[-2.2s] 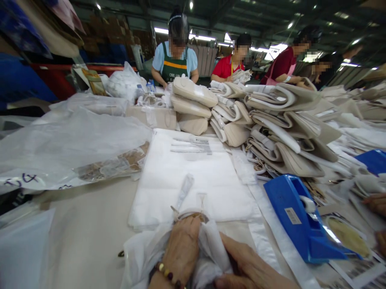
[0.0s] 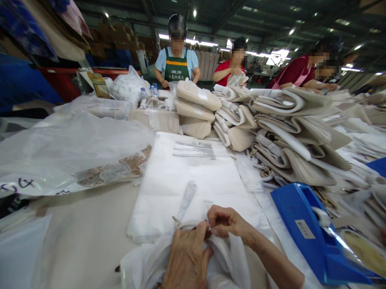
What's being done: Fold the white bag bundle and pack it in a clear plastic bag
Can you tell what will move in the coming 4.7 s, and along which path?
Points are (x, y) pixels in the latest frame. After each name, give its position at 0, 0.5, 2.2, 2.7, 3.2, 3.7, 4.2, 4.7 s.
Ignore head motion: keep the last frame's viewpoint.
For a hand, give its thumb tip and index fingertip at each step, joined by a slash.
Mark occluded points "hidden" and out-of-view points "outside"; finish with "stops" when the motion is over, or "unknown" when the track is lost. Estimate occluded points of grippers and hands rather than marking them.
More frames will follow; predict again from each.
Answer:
cream handbag bundle with white wrapped straps: (196, 269) (197, 267) (200, 278) (200, 283) (200, 283) (202, 288) (200, 278) (205, 273)
clear plastic bag with recycling mark: (145, 267) (146, 267) (147, 275) (145, 277) (146, 272) (149, 288) (149, 276) (149, 267)
left hand: (202, 249)/(210, 229) (203, 249)/(209, 237) (220, 269)/(216, 253) (213, 270)/(218, 260) (214, 252)/(215, 257) (192, 252)/(199, 242) (183, 235)/(189, 220) (191, 230)/(200, 223)
right hand: (213, 235)/(216, 230) (215, 226)/(215, 227) (220, 246)/(207, 249) (219, 250)/(215, 257) outside (182, 225)/(172, 224) (206, 229)/(193, 219) (197, 216)/(202, 225)

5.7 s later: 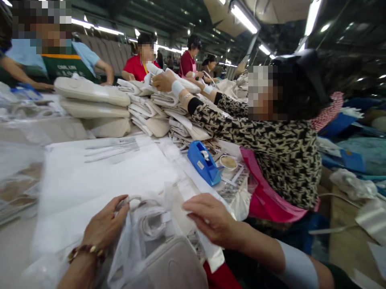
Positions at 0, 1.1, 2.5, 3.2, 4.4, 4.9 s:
cream handbag bundle with white wrapped straps: (154, 253) (153, 245) (127, 280) (131, 269) hidden hidden
clear plastic bag with recycling mark: (130, 257) (132, 243) (128, 285) (133, 279) hidden hidden
long white wrapping strip: (194, 225) (189, 195) stops
long white wrapping strip: (196, 181) (205, 193) (205, 187) stops
left hand: (127, 203)/(127, 198) (127, 201)/(124, 198) outside/(119, 265) (116, 250)/(121, 231) unknown
right hand: (191, 217)/(182, 210) (217, 220)/(216, 218) (171, 238)/(177, 240) (168, 251)/(166, 252) unknown

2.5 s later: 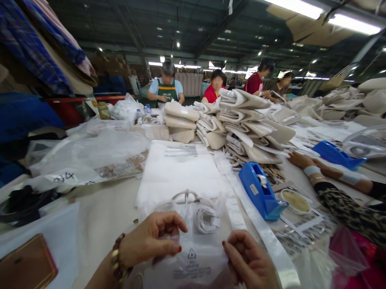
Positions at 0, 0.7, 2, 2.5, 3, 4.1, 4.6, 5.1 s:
cream handbag bundle with white wrapped straps: (190, 249) (186, 246) hidden hidden (189, 228) (202, 206) (200, 210) (199, 214)
clear plastic bag with recycling mark: (190, 253) (186, 254) hidden hidden (186, 231) (206, 205) (203, 209) (201, 212)
left hand: (184, 247)/(185, 235) (179, 223)/(182, 212) unknown
right hand: (226, 240)/(227, 248) (216, 252)/(212, 252) unknown

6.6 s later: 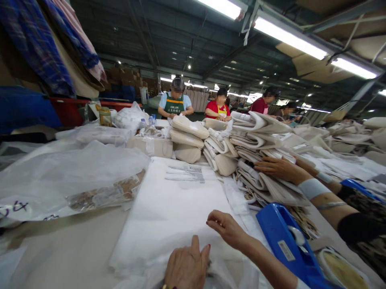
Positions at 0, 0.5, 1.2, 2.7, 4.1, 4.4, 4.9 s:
cream handbag bundle with white wrapped straps: (208, 281) (210, 283) (201, 283) outside outside outside outside
clear plastic bag with recycling mark: (202, 269) (203, 259) (195, 266) outside outside outside (184, 282)
left hand: (205, 245)/(198, 241) (204, 245)/(194, 227) (192, 234)/(194, 229) (161, 226)/(154, 224) (158, 226)/(159, 227) (162, 227)/(164, 232) (115, 227)/(122, 228)
right hand: (207, 223)/(208, 228) (226, 276)/(229, 280) (204, 236)/(209, 231) (230, 237)/(219, 232) (181, 247)/(188, 238) (179, 236)/(174, 232) (248, 234)/(239, 235)

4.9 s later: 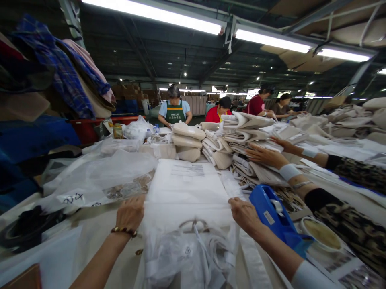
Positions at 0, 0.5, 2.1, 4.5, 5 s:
cream handbag bundle with white wrapped straps: (190, 261) (191, 256) (189, 255) (190, 272) (191, 270)
left hand: (141, 205)/(145, 207) (146, 198)/(146, 199) (156, 220)/(157, 229) unknown
right hand: (236, 206)/(230, 208) (228, 201)/(232, 198) (224, 220)/(222, 228) (235, 246)/(230, 245) (231, 243)/(227, 241)

